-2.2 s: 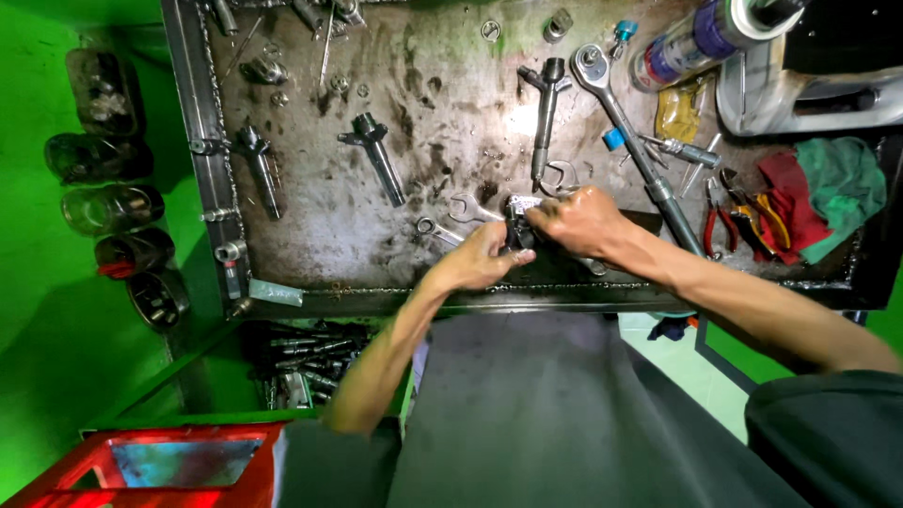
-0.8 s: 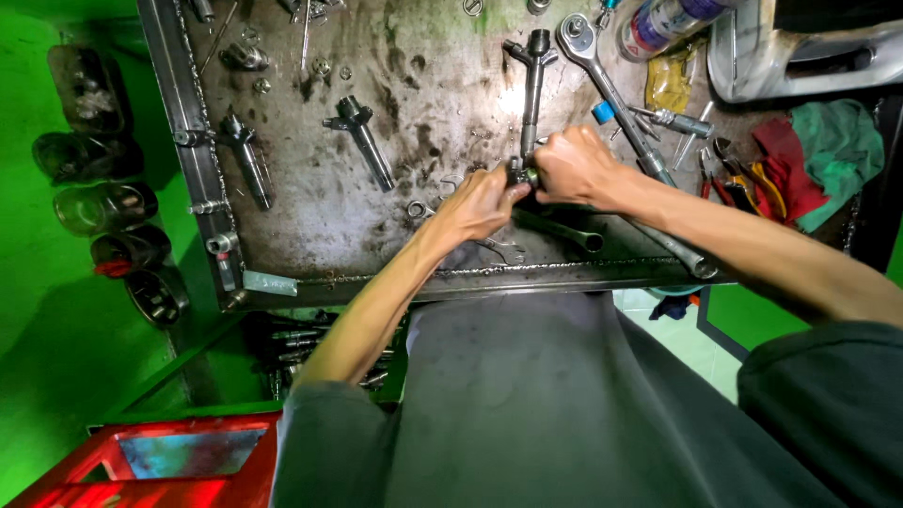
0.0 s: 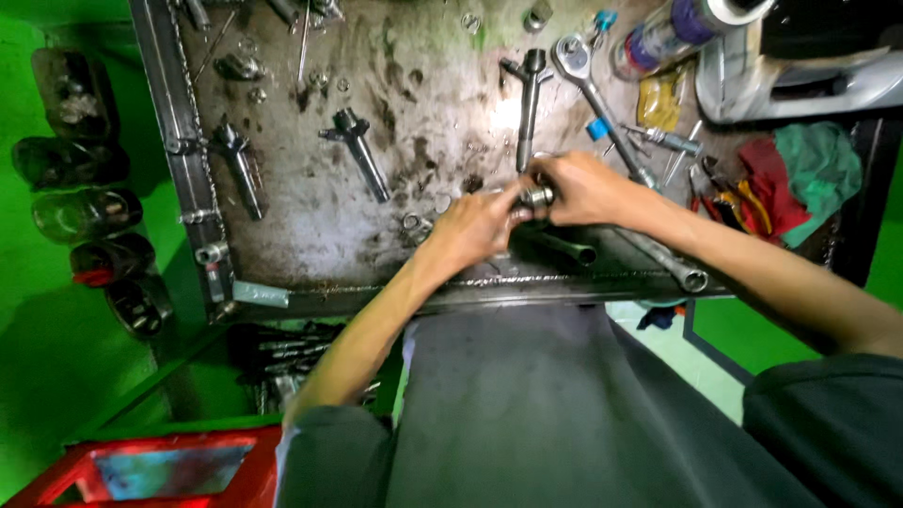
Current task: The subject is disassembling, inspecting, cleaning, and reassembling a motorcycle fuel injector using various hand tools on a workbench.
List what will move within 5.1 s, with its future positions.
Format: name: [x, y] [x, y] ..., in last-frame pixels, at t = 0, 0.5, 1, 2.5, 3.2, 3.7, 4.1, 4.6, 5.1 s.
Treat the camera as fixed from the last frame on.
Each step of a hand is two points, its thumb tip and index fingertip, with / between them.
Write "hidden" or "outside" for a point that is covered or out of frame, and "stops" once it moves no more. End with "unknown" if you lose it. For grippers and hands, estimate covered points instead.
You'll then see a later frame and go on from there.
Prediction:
fuel injector with silver collar: [519, 203] [501, 197] [488, 194] [510, 198] [508, 200] [498, 195] [474, 204] [507, 215] [501, 207]
left hand: [518, 222]/[536, 186] [493, 205]/[525, 183] [487, 213]/[523, 184] [517, 226]/[510, 203] [509, 225]/[506, 193] [501, 220]/[494, 189] [497, 204]/[511, 192] [501, 246]/[502, 207] [525, 233]/[492, 240]
right hand: [536, 215]/[530, 187] [532, 216]/[533, 209] [524, 206]/[530, 206] [532, 214]/[543, 191] [521, 215]/[541, 199] [526, 188]/[521, 173] [525, 211]/[535, 202] [525, 236]/[538, 215] [527, 217]/[534, 199]

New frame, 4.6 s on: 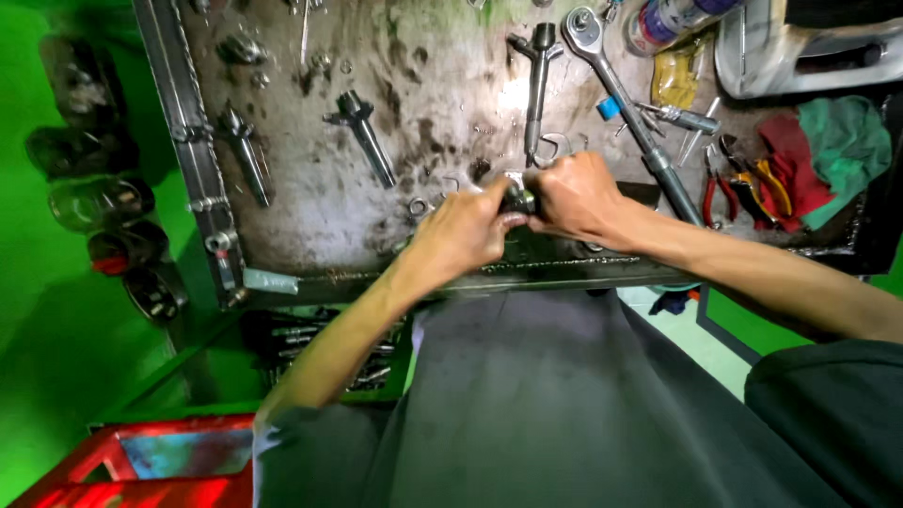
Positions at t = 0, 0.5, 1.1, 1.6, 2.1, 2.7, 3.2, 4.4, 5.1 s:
fuel injector with silver collar: [516, 200] [511, 193] [483, 195] [482, 195] [483, 195] [494, 180] [493, 194] [479, 195] [489, 182]
left hand: [510, 232]/[511, 192] [534, 219]/[501, 226] [496, 197]/[518, 177] [495, 195]/[518, 179] [476, 214]/[507, 177] [505, 191]/[501, 179] [484, 195]/[506, 177] [475, 211]/[503, 182] [494, 201]/[494, 173]
right hand: [534, 222]/[549, 200] [537, 203]/[545, 184] [531, 212]/[533, 201] [528, 204]/[532, 194] [527, 199]/[533, 193] [522, 169]/[521, 166] [510, 196]/[525, 181] [500, 197]/[513, 193] [505, 183]/[512, 177]

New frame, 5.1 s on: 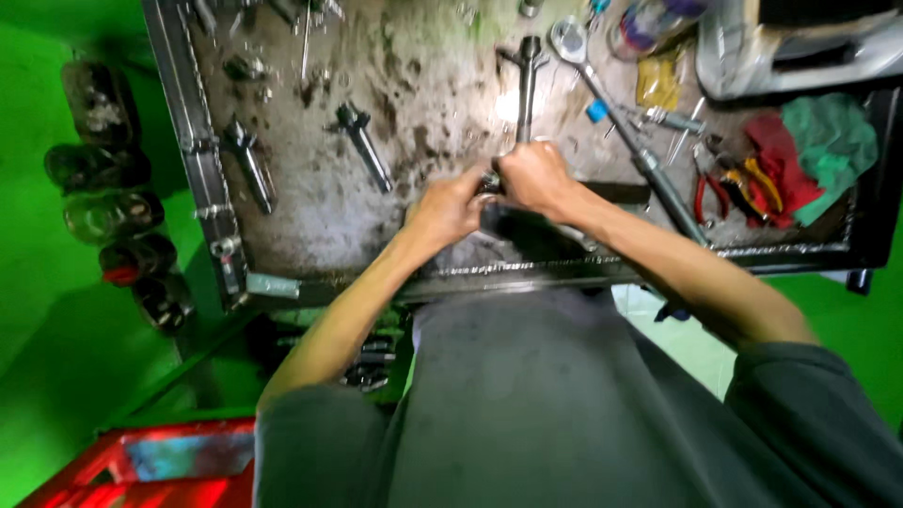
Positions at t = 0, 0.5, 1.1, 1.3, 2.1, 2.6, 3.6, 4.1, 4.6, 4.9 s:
fuel injector with silver collar: [488, 183] [485, 178] [446, 165] [448, 168] [505, 198] [452, 165] [507, 169] [508, 170] [497, 170] [500, 174]
dark flat rectangular bar: [593, 192] [593, 192] [568, 189] [571, 185] [700, 137] stops
left hand: [493, 201]/[493, 174] [505, 203]/[495, 163] [452, 168]/[443, 172] [448, 165]/[447, 186] [513, 201]/[491, 222] [475, 163]/[453, 170] [515, 191]/[503, 129] [506, 148]/[500, 184] [502, 159]/[489, 187] [500, 193]/[506, 157]
right hand: [504, 184]/[510, 178] [515, 174]/[507, 167] [591, 214]/[581, 161] [600, 205]/[592, 167] [520, 218]/[516, 188] [454, 224]/[481, 197] [508, 133]/[534, 166] [514, 145]/[538, 171] [496, 157]/[523, 169] [502, 151]/[535, 142]

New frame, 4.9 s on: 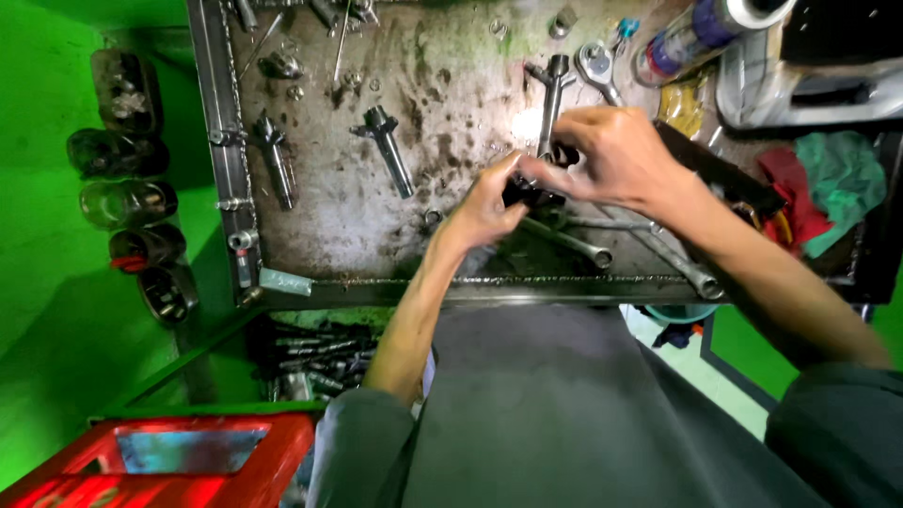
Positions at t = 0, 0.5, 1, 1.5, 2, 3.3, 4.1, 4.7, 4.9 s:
fuel injector with silver collar: [525, 188] [527, 174] [479, 183] [469, 198] [434, 184] [446, 205] [486, 226] stops
large combination wrench: [638, 230] [638, 230] [638, 230] [638, 230] [638, 230] [638, 230] [642, 202] [649, 209] [663, 268]
medium combination wrench: [540, 230] [540, 230] [540, 230] [540, 230] [540, 230] [558, 230] [594, 231] stops
slim ring-ended wrench: [600, 223] [600, 223] [600, 223] [600, 223] [600, 223] [600, 223] [623, 203] [639, 177] [639, 177]
small combination wrench: [477, 241] [477, 241] [477, 241] [478, 238] [478, 236] [526, 279] stops
left hand: [522, 207]/[531, 173] [529, 195]/[524, 162] [478, 194]/[486, 167] [472, 196]/[482, 200] [452, 224]/[450, 184] [459, 236]/[442, 217] [498, 233]/[489, 231] [500, 238]/[494, 230] [504, 242]/[495, 230]
right hand: [533, 165]/[563, 159] [558, 154]/[559, 150] [543, 195]/[539, 137] [478, 257]/[498, 253] [511, 271]/[516, 244] [605, 270]/[596, 230] [655, 257]/[653, 206] [658, 222]/[656, 200] [659, 278]/[641, 248]

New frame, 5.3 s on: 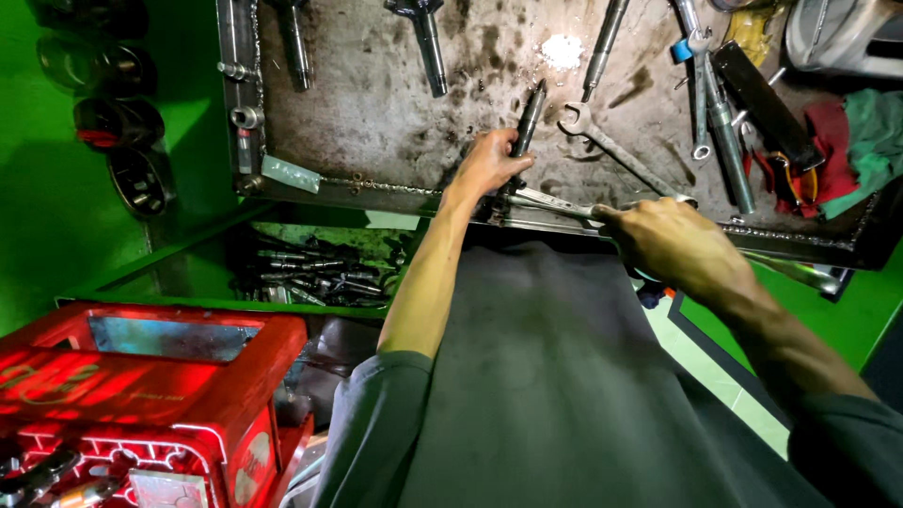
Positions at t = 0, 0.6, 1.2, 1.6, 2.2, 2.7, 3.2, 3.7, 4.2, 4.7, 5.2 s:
large combination wrench: [663, 233] [627, 222] [674, 242] [648, 234] [690, 237] [663, 235] [647, 242] [655, 267] [655, 269] [666, 245] [670, 187]
left hand: [533, 161]/[526, 152] [540, 155]/[528, 151] [538, 155]/[524, 154] [536, 160]/[524, 155] [532, 160]/[528, 156] [533, 160]/[528, 155] [544, 164]/[532, 157] [550, 115]/[543, 138] [549, 115]/[537, 127] [548, 109]/[543, 133] [528, 51]/[527, 85]
right hand: [632, 234]/[615, 228] [611, 238]/[593, 219] [653, 254]/[616, 220] [635, 236]/[613, 217] [668, 245]/[664, 223] [634, 238]/[610, 208] [612, 243]/[593, 227] [722, 302]/[702, 273] [736, 313]/[712, 276] [720, 262]/[730, 272] [725, 236]/[736, 209]

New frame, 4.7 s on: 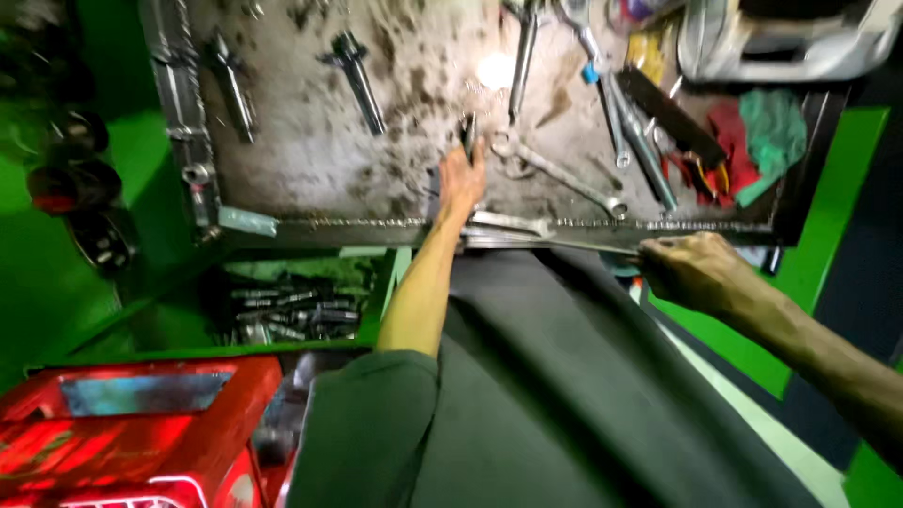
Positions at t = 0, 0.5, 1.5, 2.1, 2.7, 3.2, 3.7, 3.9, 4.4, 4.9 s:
fuel injector with silver collar: [467, 158] [445, 158] [553, 148] [479, 154] [517, 129] [532, 120] [554, 122] [561, 109] [562, 110] [549, 109]
large combination wrench: [600, 248] [602, 193] [539, 184] stops
left hand: [481, 136]/[481, 156] [448, 92]/[454, 120] [527, 140]/[522, 121] [490, 174]/[487, 165] [524, 152]/[510, 120] [538, 148]/[530, 110] [562, 140]/[552, 103] [568, 134]/[557, 98] [570, 137]/[558, 102] [559, 136]/[545, 105]
right hand: [646, 260]/[656, 268] [655, 233]/[659, 209] [567, 163]/[566, 128] [562, 203]/[560, 200] [560, 198]/[563, 196] [567, 197]/[567, 192] [587, 124]/[584, 119] [602, 109]/[595, 108] [585, 111]/[577, 113] [581, 112]/[579, 117]

